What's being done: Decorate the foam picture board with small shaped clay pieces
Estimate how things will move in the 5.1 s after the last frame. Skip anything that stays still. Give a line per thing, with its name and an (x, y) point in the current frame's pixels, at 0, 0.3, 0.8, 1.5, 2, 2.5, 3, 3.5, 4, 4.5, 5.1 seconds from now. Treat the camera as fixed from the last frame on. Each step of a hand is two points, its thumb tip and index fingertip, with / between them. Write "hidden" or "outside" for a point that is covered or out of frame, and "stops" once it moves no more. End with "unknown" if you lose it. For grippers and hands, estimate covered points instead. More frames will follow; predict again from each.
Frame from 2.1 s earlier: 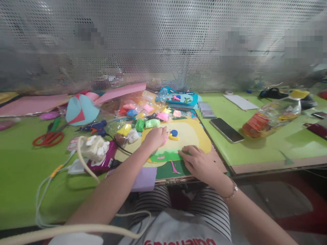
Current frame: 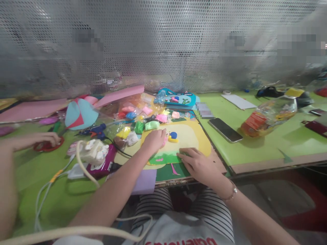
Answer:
left hand: (164, 132)/(161, 136) (166, 131)/(165, 138) (168, 129)/(169, 138) (168, 129)/(168, 138) (167, 129)/(166, 138) (171, 129)/(171, 140) (168, 126)/(167, 138) (167, 125)/(166, 137) stops
right hand: (184, 161)/(177, 156) (183, 146)/(176, 143) (172, 136)/(170, 139) (174, 134)/(176, 134) (178, 135)/(182, 141) (173, 138)/(174, 141) (170, 138)/(172, 143) (174, 128)/(178, 134) (175, 132)/(177, 135) (183, 152)/(178, 153) (189, 158)/(177, 150)

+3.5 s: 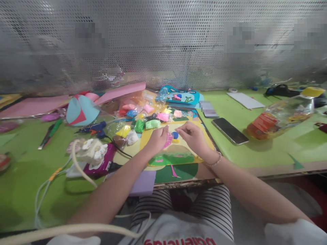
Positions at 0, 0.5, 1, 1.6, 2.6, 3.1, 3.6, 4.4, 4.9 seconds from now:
right hand: (175, 129)/(179, 135) (176, 133)/(178, 136) (184, 154)/(179, 155) (190, 160)/(177, 152) (191, 167)/(180, 156) (191, 167)/(181, 156) (189, 168)/(180, 158) (172, 173)/(164, 161) (163, 176)/(159, 163)

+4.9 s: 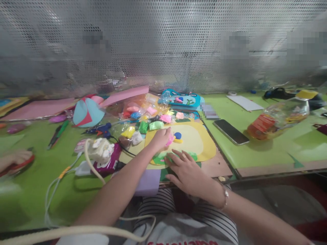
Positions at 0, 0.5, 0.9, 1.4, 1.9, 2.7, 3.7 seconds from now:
right hand: (168, 174)/(164, 161) (173, 134)/(170, 136) (176, 137)/(175, 139) (174, 139)/(174, 141) (177, 132)/(175, 132) (179, 151)/(169, 151) (174, 162)/(163, 161)

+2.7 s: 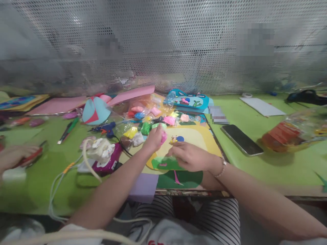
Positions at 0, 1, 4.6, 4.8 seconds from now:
right hand: (179, 158)/(168, 157) (173, 169)/(162, 167) (180, 150)/(171, 148) (181, 146)/(172, 143)

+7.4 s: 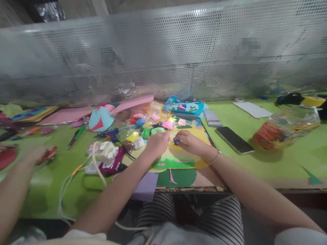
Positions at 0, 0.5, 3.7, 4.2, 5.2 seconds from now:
dark green clay packet: (146, 133) (146, 133) (146, 133) (146, 133) (159, 131)
right hand: (178, 142)/(173, 142) (178, 143)/(173, 143) (184, 135)/(180, 137) stops

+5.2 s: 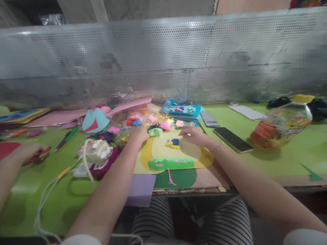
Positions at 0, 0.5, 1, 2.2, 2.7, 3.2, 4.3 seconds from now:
dark green clay packet: (157, 131) (165, 129) (165, 132) (165, 132) (165, 131) (165, 131) (168, 132)
left hand: (148, 136)/(143, 132) (169, 130)/(169, 123) (168, 134)/(170, 129) (168, 134)/(170, 129) (168, 134)/(170, 128) (168, 133)/(170, 127) (170, 137)/(172, 130)
right hand: (183, 134)/(179, 137) (180, 133)/(173, 129) (182, 142)/(179, 137) unknown

